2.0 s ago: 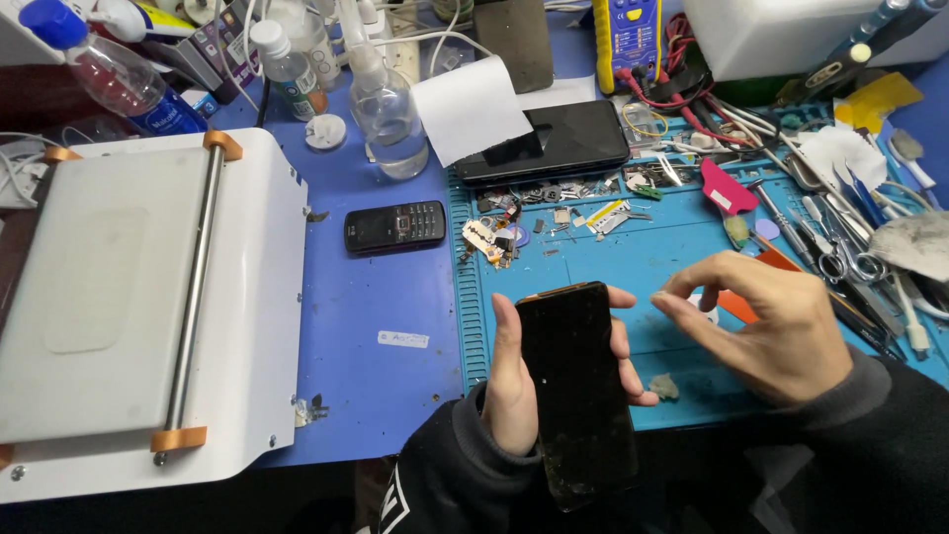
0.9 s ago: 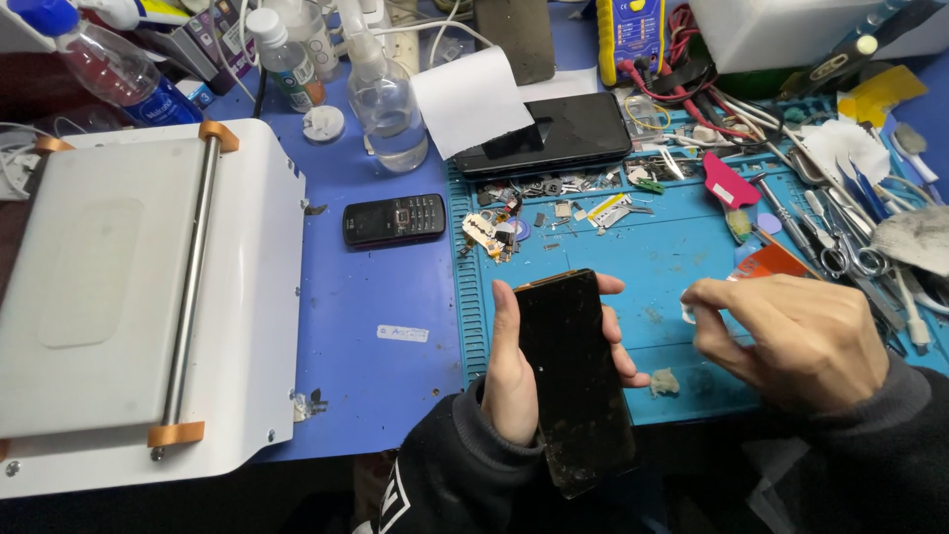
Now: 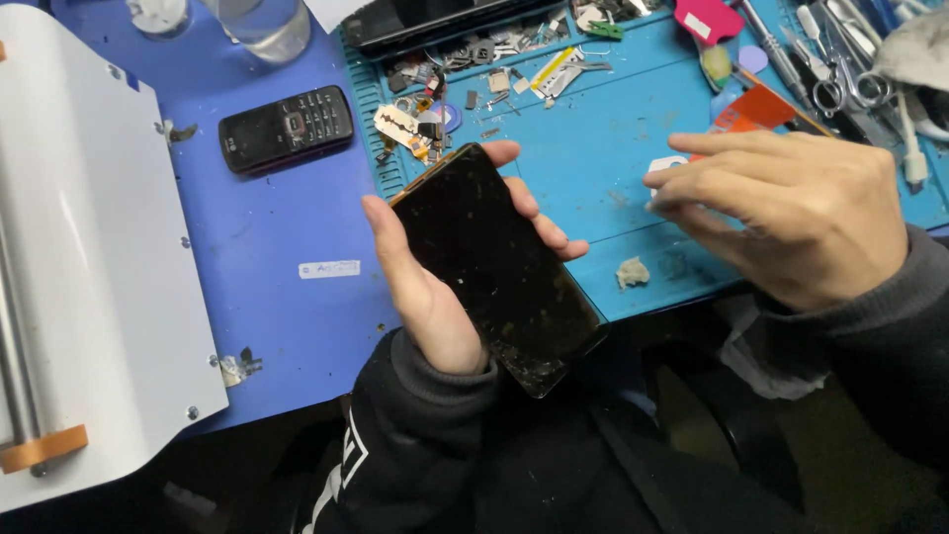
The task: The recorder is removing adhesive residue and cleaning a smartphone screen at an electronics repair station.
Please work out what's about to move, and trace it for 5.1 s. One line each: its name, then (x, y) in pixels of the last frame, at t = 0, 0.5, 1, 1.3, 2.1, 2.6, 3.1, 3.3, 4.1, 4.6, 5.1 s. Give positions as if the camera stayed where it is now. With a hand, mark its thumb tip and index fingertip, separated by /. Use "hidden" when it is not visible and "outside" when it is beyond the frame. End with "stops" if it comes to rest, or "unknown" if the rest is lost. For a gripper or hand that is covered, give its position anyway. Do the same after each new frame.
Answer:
black cracked smartphone screen: (497, 268) (506, 264) (514, 291) (516, 290) (505, 290) (458, 480) (431, 517) (410, 501) (505, 182) (518, 193) (537, 173)
small grayish wad of adhesive residue: (633, 273) (633, 273) (668, 254) (693, 241) hidden hidden hidden hidden (619, 214) (611, 216) hidden
left hand: (358, 202)/(513, 161) (368, 198)/(526, 156) (370, 205)/(525, 160) (368, 219)/(527, 159) (367, 214)/(505, 159) (404, 429)/(454, 358) outside/(424, 446) outside/(422, 448) (595, 227)/(585, 183) (616, 227)/(604, 202) (610, 230)/(611, 212)
right hand: (675, 205)/(667, 174) (673, 288)/(613, 226) (670, 277)/(613, 259) (700, 257)/(688, 227) (616, 232)/(618, 196) (614, 243)/(621, 225) unknown

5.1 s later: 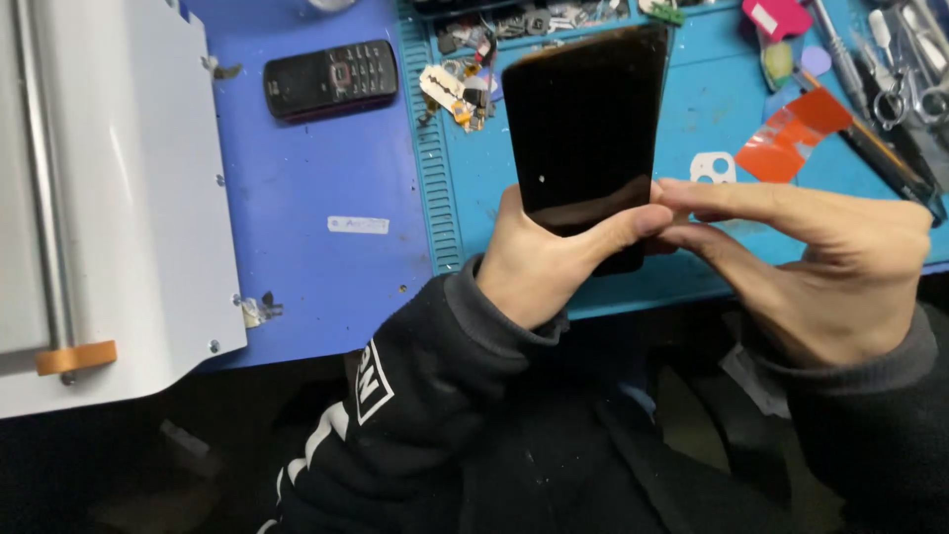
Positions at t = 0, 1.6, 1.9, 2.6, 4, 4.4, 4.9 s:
black cracked smartphone screen: (586, 151) (632, 121) (547, 251) (548, 245) (557, 184) (548, 184) (578, 197)
left hand: (653, 218)/(656, 200) (568, 134)/(691, 194) (562, 171)/(612, 192) (547, 215)/(579, 214) (510, 174)/(601, 215) (490, 166)/(602, 171) (496, 176)/(647, 194)
right hand: (682, 225)/(685, 178) outside outside outside (563, 206)/(547, 163) (694, 235)/(703, 225) unknown

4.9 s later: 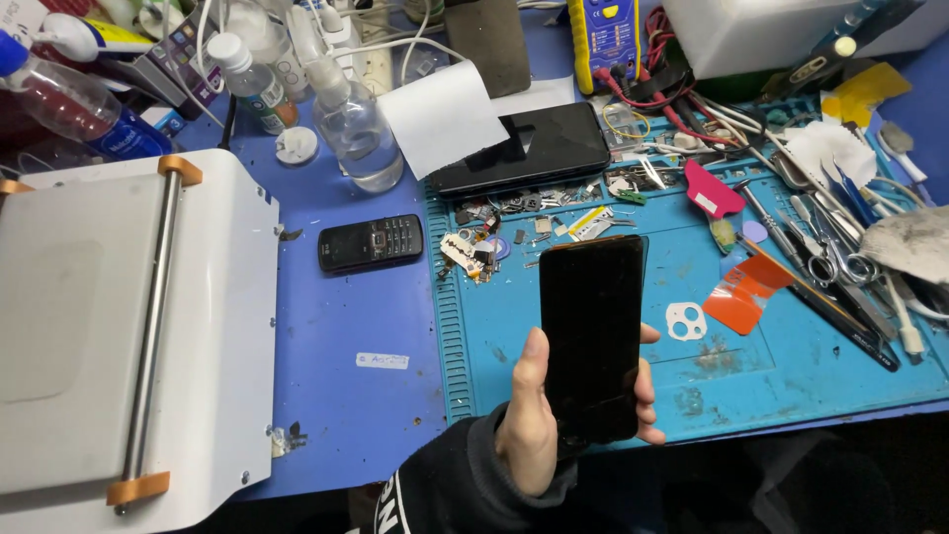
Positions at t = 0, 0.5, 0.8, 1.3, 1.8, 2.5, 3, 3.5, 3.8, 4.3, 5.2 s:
black cracked smartphone screen: (592, 340) (597, 340) (603, 336) (638, 376) (635, 359) (616, 388) (607, 379) (605, 373) (606, 367) (613, 383) (623, 443)
left hand: (524, 323)/(649, 337) (532, 318)/(649, 337) (539, 318)/(652, 334) (579, 340)/(651, 381) (538, 364)/(565, 314) (539, 318)/(566, 323) (537, 320)/(553, 309) (500, 310)/(552, 287) (543, 323)/(581, 300) (535, 319)/(555, 302) (582, 351)/(589, 361)

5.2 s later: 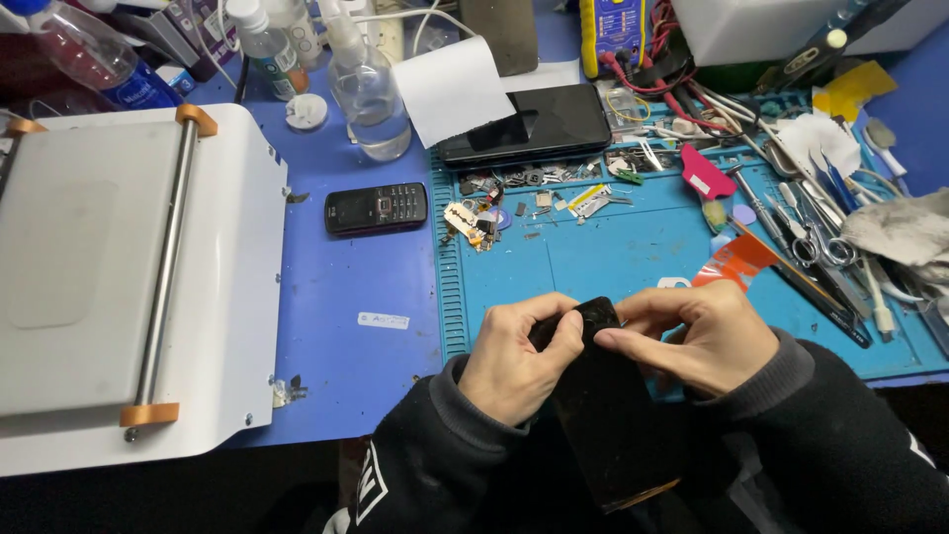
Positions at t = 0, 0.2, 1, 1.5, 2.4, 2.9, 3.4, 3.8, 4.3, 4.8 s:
black cracked smartphone screen: (611, 403) (607, 377) (561, 384) (554, 372) (554, 375) (561, 388) (560, 381) (560, 384) (557, 383) (552, 382)
left hand: (576, 313)/(582, 325) (579, 311)/(588, 319) (523, 286)/(601, 279) (482, 272)/(592, 272) (483, 276)/(591, 273) (491, 284)/(589, 267) (493, 277)/(582, 258) (503, 278)/(588, 263) (498, 275)/(582, 254) (488, 271)/(584, 253)
right hand: (613, 336)/(609, 320) (615, 323)/(613, 316) (593, 323)/(603, 314) (584, 316)/(584, 310) (588, 307)/(582, 309) (582, 309)/(566, 290) (584, 305)/(562, 292) (579, 305)/(564, 288) stops

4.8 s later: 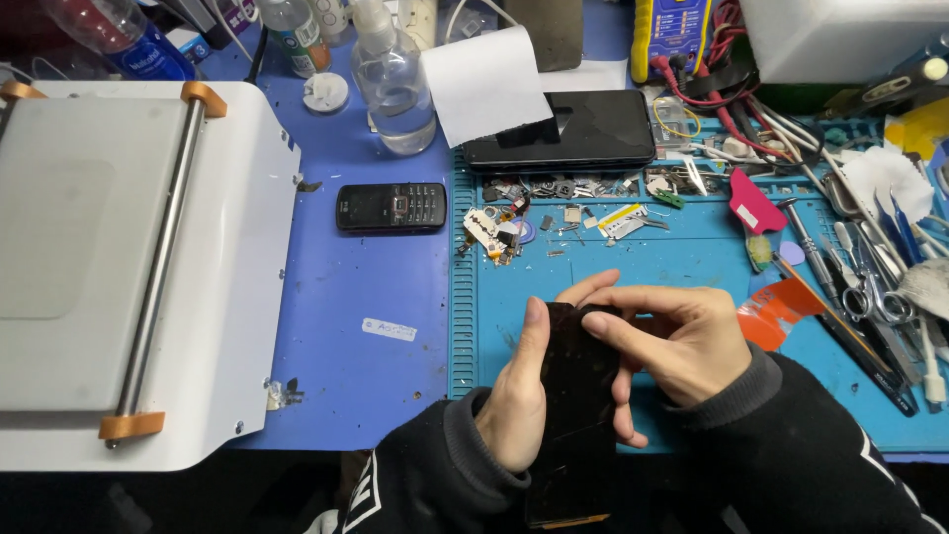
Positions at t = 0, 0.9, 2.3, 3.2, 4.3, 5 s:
left hand: (517, 292)/(620, 279) (526, 301)/(608, 277) (515, 305)/(606, 295) (527, 301)/(605, 270) (530, 302)/(611, 280) (535, 305)/(612, 282)

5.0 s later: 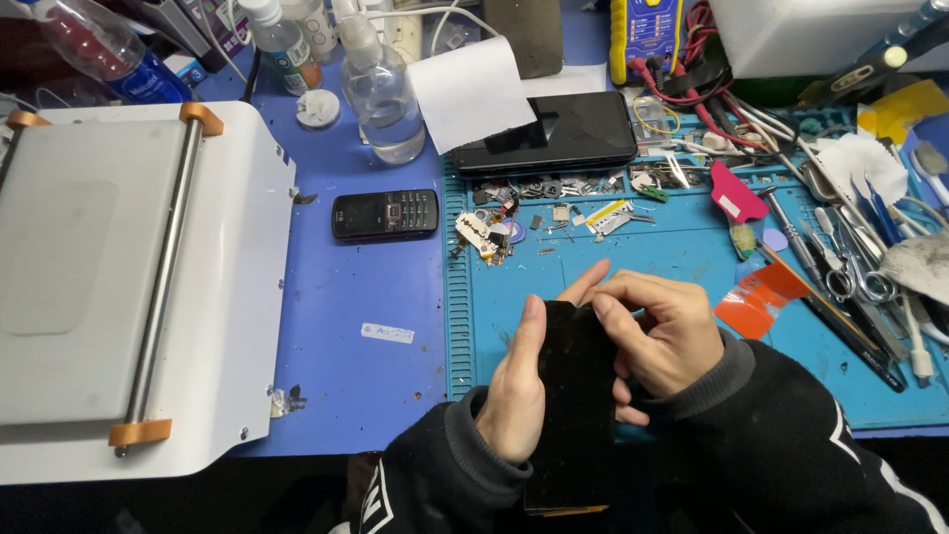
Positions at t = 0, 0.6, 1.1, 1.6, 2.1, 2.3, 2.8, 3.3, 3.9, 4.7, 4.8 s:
left hand: (530, 294)/(605, 269) (529, 294)/(602, 273) (528, 291)/(603, 269) (529, 292)/(603, 269) (525, 292)/(600, 268) (523, 291)/(603, 269) (519, 293)/(600, 271) (519, 290)/(606, 270) (512, 291)/(599, 271) stops

